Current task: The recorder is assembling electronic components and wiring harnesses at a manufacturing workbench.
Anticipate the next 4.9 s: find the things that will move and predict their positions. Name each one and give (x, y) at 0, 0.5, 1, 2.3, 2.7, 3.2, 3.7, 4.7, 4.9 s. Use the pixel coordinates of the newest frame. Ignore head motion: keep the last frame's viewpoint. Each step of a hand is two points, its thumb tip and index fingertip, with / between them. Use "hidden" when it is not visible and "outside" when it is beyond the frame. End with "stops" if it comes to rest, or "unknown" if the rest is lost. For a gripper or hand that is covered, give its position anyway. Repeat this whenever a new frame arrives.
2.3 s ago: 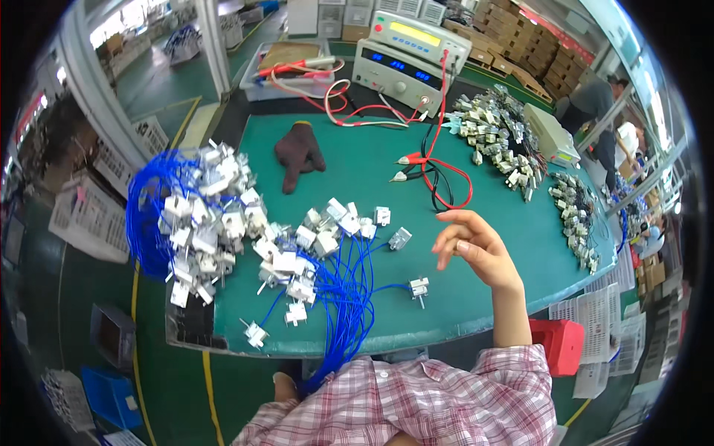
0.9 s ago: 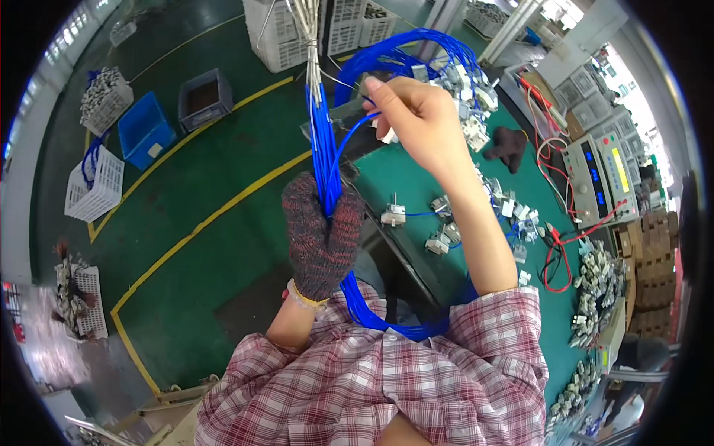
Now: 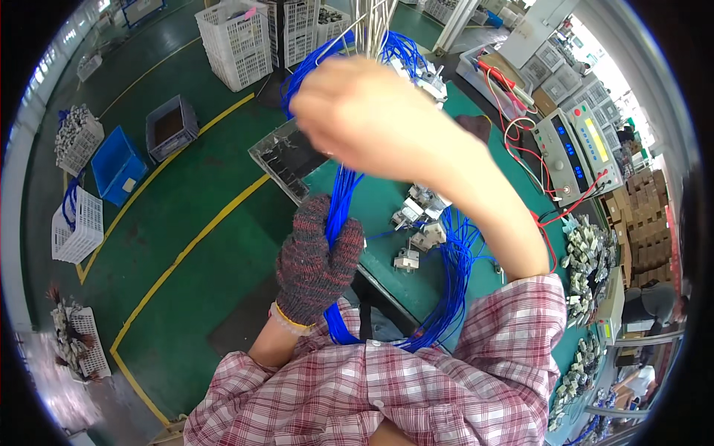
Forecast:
bundle of blue-wired thermostats: (339, 330) (339, 328) (336, 329) (337, 318) (336, 318) (335, 318) (337, 316) (349, 311) (350, 312)
left hand: (355, 230)/(326, 203) (359, 223)/(336, 196) (346, 226)/(320, 201) (340, 235)/(321, 216) (339, 241)/(324, 220) (339, 240)/(324, 220) (349, 238)/(329, 214) (346, 248)/(337, 235) (347, 250)/(339, 237)
right hand: (324, 122)/(322, 111) (351, 108)/(351, 83) (312, 133)/(310, 110) (404, 68)/(390, 64) (412, 65)/(393, 58) (415, 77)/(383, 62) (375, 77)/(368, 75) (411, 82)/(346, 91) (413, 89)/(369, 92)

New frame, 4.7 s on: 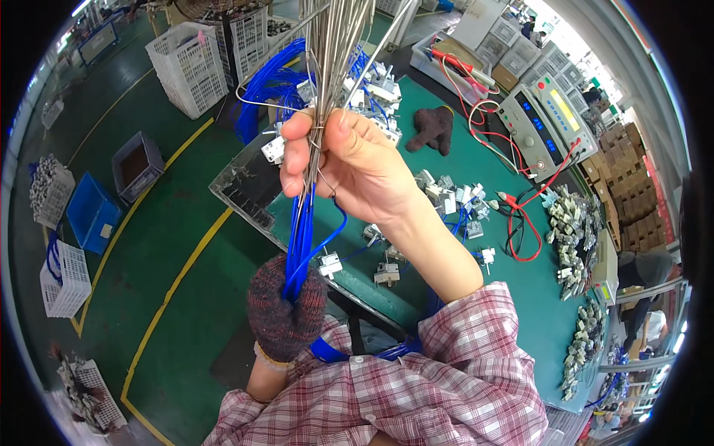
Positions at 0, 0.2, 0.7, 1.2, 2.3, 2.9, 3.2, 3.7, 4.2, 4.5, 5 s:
bundle of blue-wired thermostats: (326, 351) (327, 350) (322, 348) (314, 349) (323, 351) (327, 351) (324, 350) (319, 347) (330, 349) (338, 353) (349, 357)
left hand: (316, 280)/(304, 269) (318, 280)/(307, 270) (327, 276)/(316, 268) (301, 259)/(275, 239) (309, 256)/(289, 237) (311, 250)/(282, 228) (309, 246)/(284, 226) (305, 246)/(276, 225) (294, 244)/(268, 227) (320, 252)/(296, 233) (334, 273)/(311, 253)
right hand: (345, 104)/(277, 128) (350, 110)/(300, 126) (275, 126)/(314, 186) (288, 132)/(295, 103) (284, 173)/(269, 116) (302, 134)/(309, 132) (290, 135)/(296, 129) (288, 148)/(293, 137) (320, 116)/(313, 120) (338, 123)/(327, 120) (352, 138)/(341, 144)

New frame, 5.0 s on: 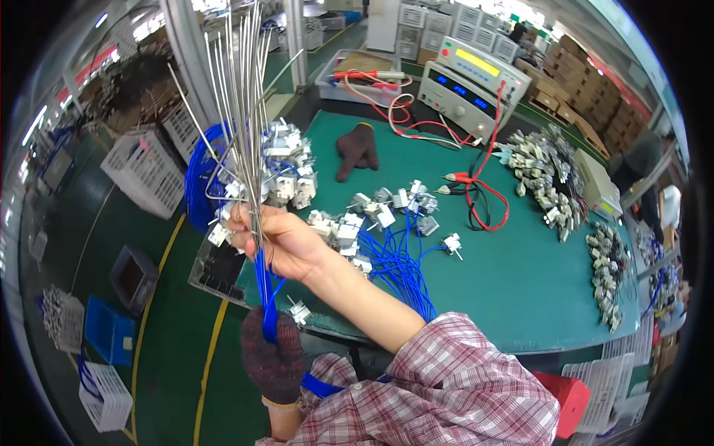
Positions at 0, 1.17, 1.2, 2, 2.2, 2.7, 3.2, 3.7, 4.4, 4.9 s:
bundle of blue-wired thermostats: (319, 387) (337, 388) (335, 389) (428, 310) (435, 314) (432, 318) (428, 332) (420, 285) (425, 339) (427, 308)
left hand: (286, 321)/(265, 311) (309, 308)/(283, 291) (308, 307)/(283, 290) (303, 300)/(280, 290) (299, 298)/(278, 289) (307, 295)/(283, 279) (302, 294)/(279, 284) (312, 303)/(288, 292) (342, 307)/(321, 293) (345, 295)/(332, 275)
right hand: (246, 213)/(243, 219) (266, 239)/(269, 225) (272, 237)/(274, 224) (287, 223)/(277, 218) (282, 246)/(274, 233) (285, 230)/(282, 216) (327, 204)/(323, 203) (343, 203)/(331, 206) (336, 225)/(336, 244) (361, 179)/(324, 197)

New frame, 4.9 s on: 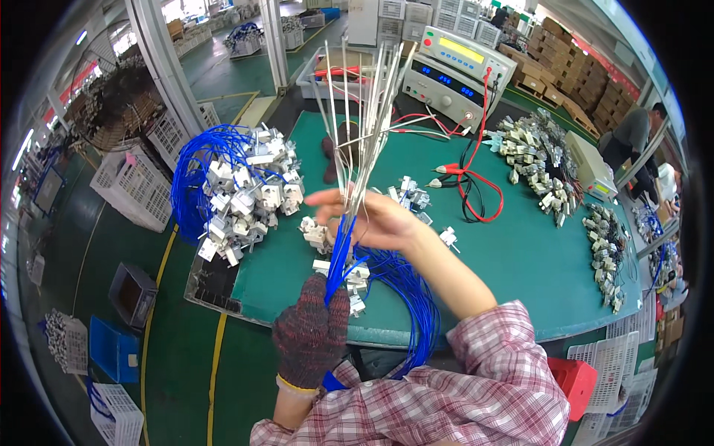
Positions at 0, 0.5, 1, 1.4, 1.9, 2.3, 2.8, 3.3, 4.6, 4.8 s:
bundle of blue-wired thermostats: (422, 312) (430, 329) (430, 318) (428, 329) (434, 328) (426, 322) (436, 320) (430, 317) (419, 316) (422, 315)
left hand: (337, 306)/(321, 287) (342, 299)/(324, 282) (342, 297)/(321, 279) (329, 298)/(320, 286) (308, 288)/(296, 275) (319, 302)/(311, 287) (332, 302)/(317, 281) (337, 302)/(322, 280) (338, 307)/(334, 287) (340, 302)/(334, 281)
right hand: (342, 185)/(305, 207) (336, 217)/(332, 204) (335, 242)/(333, 233) (289, 243)/(291, 234) (347, 223)/(344, 201) (384, 191)/(386, 175) (375, 158)/(382, 145) (368, 122)/(367, 111) (367, 203)/(357, 196) (388, 217)/(380, 220)

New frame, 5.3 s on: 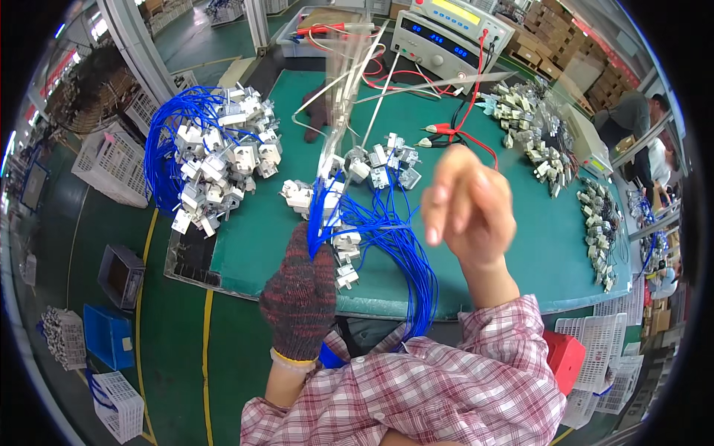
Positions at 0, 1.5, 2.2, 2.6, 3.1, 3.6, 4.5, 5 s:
bundle of blue-wired thermostats: (419, 288) (548, 357) (550, 329) (578, 290) (533, 275) (544, 251) (560, 251) (560, 251)
bundle of blue-wired thermostats: hidden hidden hidden hidden hidden hidden (186, 108) (199, 141)
left hand: (330, 258)/(316, 234) (444, 234)/(462, 210) (538, 284)/(542, 282) (578, 230)/(577, 231) (543, 291)/(548, 289) (522, 276)/(524, 270) (171, 128)/(164, 122) (200, 187)/(188, 157)

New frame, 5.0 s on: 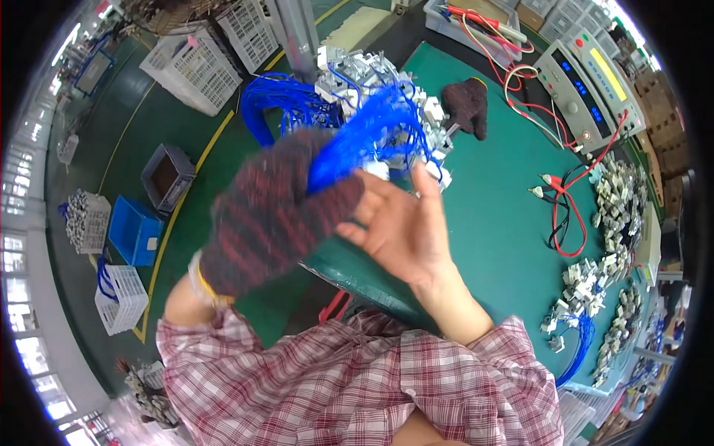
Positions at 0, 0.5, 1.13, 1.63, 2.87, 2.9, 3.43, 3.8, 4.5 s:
bundle of blue-wired thermostats: (357, 139) (482, 255) (458, 201) (419, 209) (428, 209) stops
red alligator clip test lead: (553, 182) (553, 182) (553, 182) (553, 182) (553, 182) (553, 182) (550, 177) (561, 185) (563, 294)
black alligator clip test lead: (547, 196) (547, 196) (547, 196) (547, 196) (538, 205) (539, 206) (543, 247) (538, 240) (552, 307)
left hand: (342, 196)/(337, 155) (458, 320)/(466, 289) (439, 260)/(438, 238) (379, 263)/(362, 238) (552, 206)/(571, 191) (552, 200)/(570, 187) (545, 188)/(547, 174) (562, 196)/(573, 181) (541, 302)/(565, 278)
right hand: (429, 158)/(358, 167) (509, 207)/(458, 203) (489, 204)/(472, 195) (561, 266)/(550, 251) (519, 203)/(527, 204) (521, 208)/(530, 208) (531, 239)/(540, 237) (530, 239)/(537, 239) (585, 291)/(574, 289)

